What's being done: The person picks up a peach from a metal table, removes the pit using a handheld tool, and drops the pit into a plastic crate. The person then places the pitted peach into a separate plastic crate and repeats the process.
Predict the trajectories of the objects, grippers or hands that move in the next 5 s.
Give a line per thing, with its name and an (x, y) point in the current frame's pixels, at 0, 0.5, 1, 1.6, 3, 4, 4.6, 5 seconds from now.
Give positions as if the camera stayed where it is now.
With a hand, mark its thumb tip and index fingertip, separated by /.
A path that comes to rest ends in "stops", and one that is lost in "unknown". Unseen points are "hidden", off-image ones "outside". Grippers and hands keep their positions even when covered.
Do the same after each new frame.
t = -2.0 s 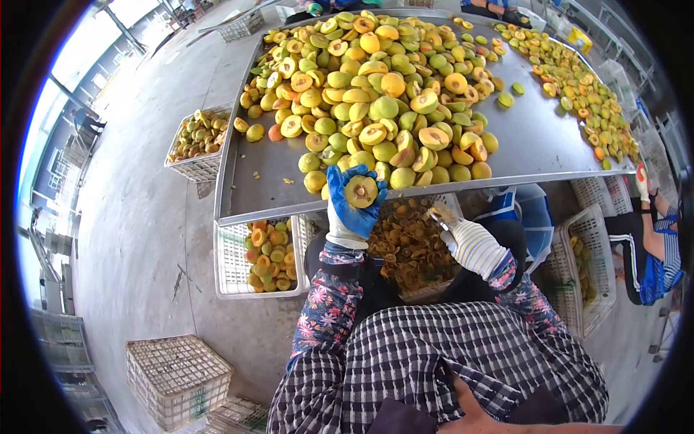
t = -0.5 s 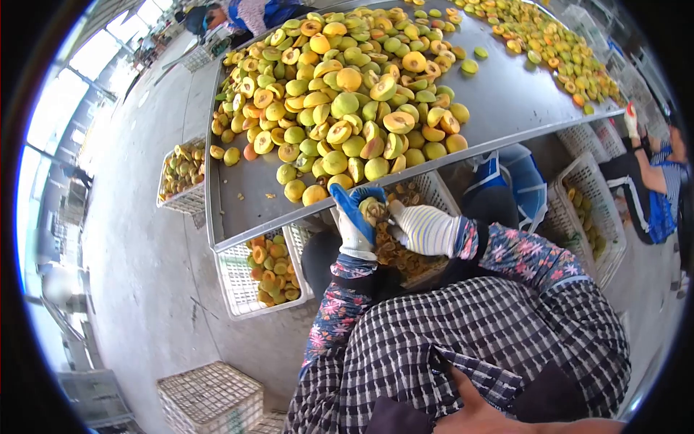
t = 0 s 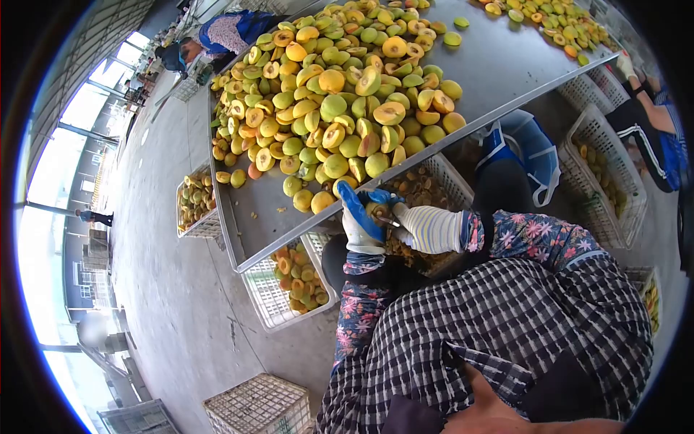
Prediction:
metal pitting tool: (390, 222) (385, 217) (385, 219) (420, 206) (381, 200) (382, 210) (394, 226) (422, 213)
yellow-green peach half: (304, 200) (304, 200) (304, 200) (304, 200) (365, 193) (382, 199) (369, 203) hidden
left hand: (340, 185)/(375, 193) (336, 182)/(377, 198) (343, 178)/(377, 191) (271, 228)/(264, 229) (333, 193)/(357, 175) (352, 177)/(380, 184) (352, 185)/(368, 191) (286, 224)/(276, 223)
right hand: (398, 226)/(399, 219) (388, 234)/(391, 242) (393, 217)/(394, 237) (428, 217)/(423, 200) (395, 214)/(391, 191) (384, 221)/(391, 232) (403, 220)/(405, 240) (433, 225)/(422, 204)

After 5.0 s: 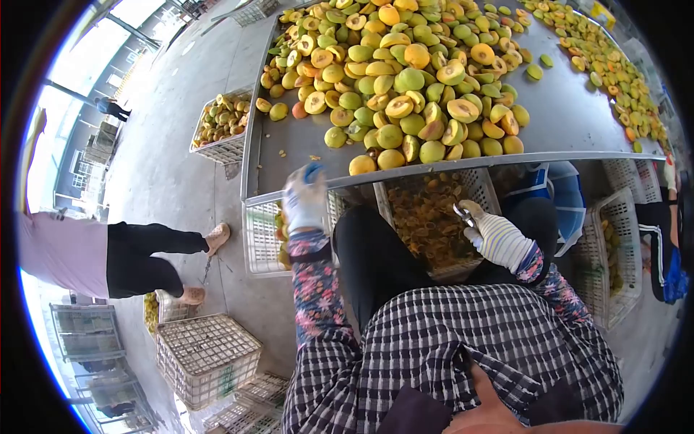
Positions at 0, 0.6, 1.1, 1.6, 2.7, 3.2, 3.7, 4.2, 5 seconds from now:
metal pitting tool: (464, 215) (455, 211) (425, 175) (436, 189) (431, 203) (444, 203) (457, 214) (451, 219) (449, 224)
orange peach half: (362, 166) (344, 149) (405, 172) (420, 174) (431, 185) (440, 196) hidden hidden hidden
left hand: (322, 173)/(311, 167) (342, 138)/(347, 131) (371, 151)/(409, 145) (402, 160)/(421, 154) (417, 159)/(433, 164) (438, 166)/(439, 171) (293, 177)/(289, 181) (398, 159)/(380, 148) (393, 157)/(371, 142)
right hand: (469, 231)/(466, 207) (462, 229)/(465, 207) (435, 199)/(435, 176) (439, 205)/(431, 186) (436, 210)/(433, 222) (445, 212)/(445, 225) (460, 231)/(467, 220) (457, 232)/(455, 216) (456, 240)/(455, 224)

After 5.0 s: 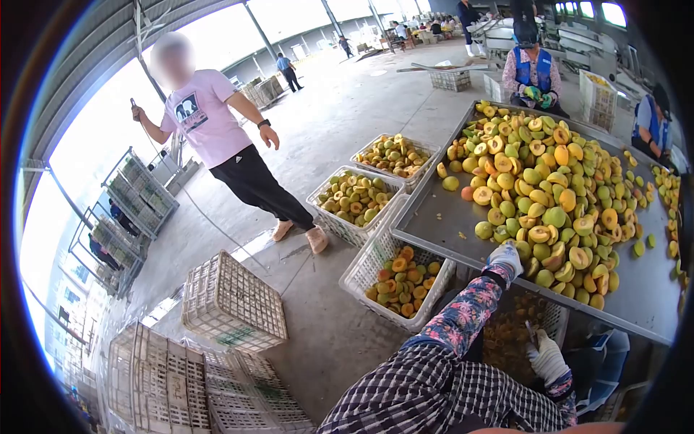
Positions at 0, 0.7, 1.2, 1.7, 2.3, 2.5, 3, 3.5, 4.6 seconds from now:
metal pitting tool: (531, 333) (549, 292) (541, 298) (544, 306) (537, 304) (532, 313) (539, 303) (533, 316) (555, 351)
yellow peach half: hidden (526, 266) (537, 286) (538, 282) (537, 287) (533, 296) (535, 297) (539, 308) hidden
left hand: (519, 267)/(510, 247) (512, 238)/(531, 244) (530, 256)/(546, 269) (541, 275)/(545, 265) (529, 268)/(543, 267) (532, 264)/(545, 283) (540, 265)/(548, 286) (544, 286)/(548, 293) (521, 289)/(524, 267)
right hand: (529, 346)/(534, 336) (545, 307)/(553, 292) (544, 309)/(549, 298) (542, 313)/(547, 293) (530, 319)/(534, 308) (529, 321)/(533, 315) (542, 308)/(533, 325) (534, 319)/(530, 330) (549, 372)/(548, 367)

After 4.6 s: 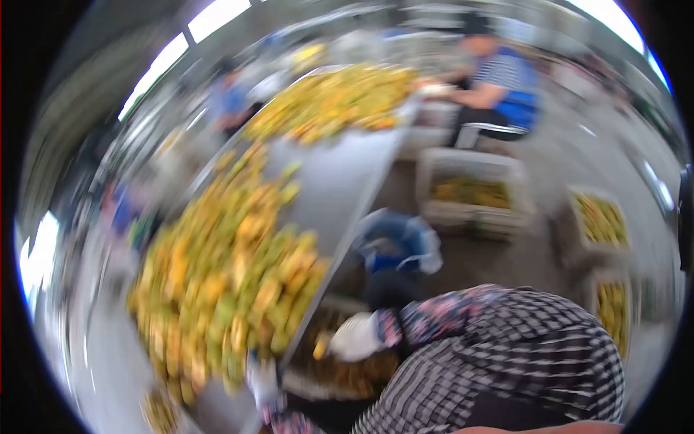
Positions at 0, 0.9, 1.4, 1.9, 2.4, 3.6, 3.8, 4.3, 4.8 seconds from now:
metal pitting tool: (325, 345) hidden hidden hidden (272, 323) (261, 354) (266, 353) (266, 353) (275, 352)
yellow peach half: hidden hidden hidden hidden (233, 339) (242, 358) (240, 357) (248, 353) (253, 350)
left hand: (268, 360)/(250, 350) (423, 267)/(409, 245) unknown
right hand: (345, 354)/(344, 348) (404, 330)/(401, 318) unknown

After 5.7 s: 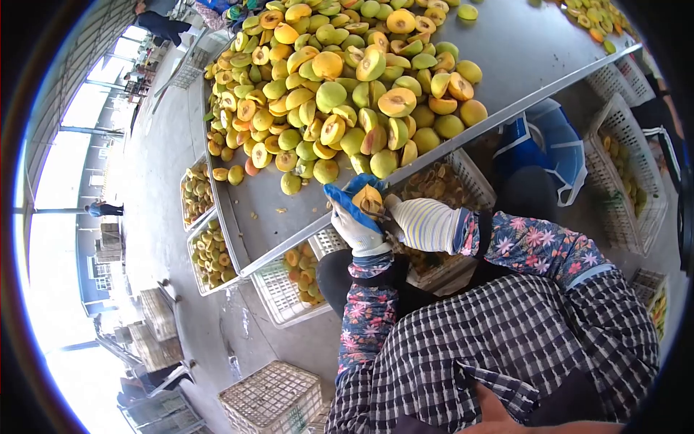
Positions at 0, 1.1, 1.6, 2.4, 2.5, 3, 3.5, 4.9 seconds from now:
metal pitting tool: (383, 217) (390, 219) (419, 227) (438, 229) (445, 228) (402, 208) (380, 205) (373, 230)
yellow peach half: (368, 201) (389, 199) (355, 209) hidden hidden hidden hidden hidden
green-skinned peach half: (325, 170) (325, 170) (325, 170) (323, 177) (322, 178) (320, 185) (358, 198) (371, 212)
left hand: (334, 191)/(340, 176) (366, 166)/(392, 174) (322, 177)/(350, 182) (333, 167)/(304, 148) (338, 169)/(302, 147) (289, 182)/(312, 158) (373, 190)/(355, 180) (331, 184)/(380, 189)
right hand: (392, 225)/(395, 210) (393, 233)/(408, 244) (422, 242)/(429, 255) (446, 241)/(428, 210) (451, 240)/(435, 211) (415, 231)/(406, 200) (395, 220)/(385, 192) (383, 235)/(387, 253)

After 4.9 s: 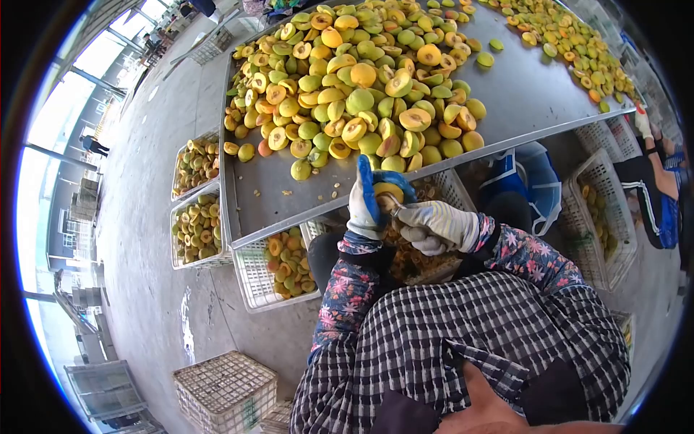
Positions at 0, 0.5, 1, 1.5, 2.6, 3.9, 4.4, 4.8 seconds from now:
metal pitting tool: (394, 205) (438, 221) (433, 222) (419, 212) (396, 189) (407, 189) (401, 190) (402, 195)
orange-yellow peach half: (339, 149) (339, 149) (332, 149) (324, 149) (381, 179) (395, 179) stops
left hand: (362, 164)/(398, 179) (324, 181)/(335, 187) (341, 146)/(327, 143) (319, 149)/(326, 138) (374, 164)/(376, 156) (366, 162)/(388, 154) (360, 169)/(385, 159) (361, 169)/(387, 161)
right hand: (402, 209)/(400, 227) (445, 233)/(448, 219) (441, 234)/(433, 209) (429, 230)/(425, 209) (401, 208)/(400, 184) (412, 202)/(421, 186) (407, 204)/(412, 188) (404, 209)/(411, 192)

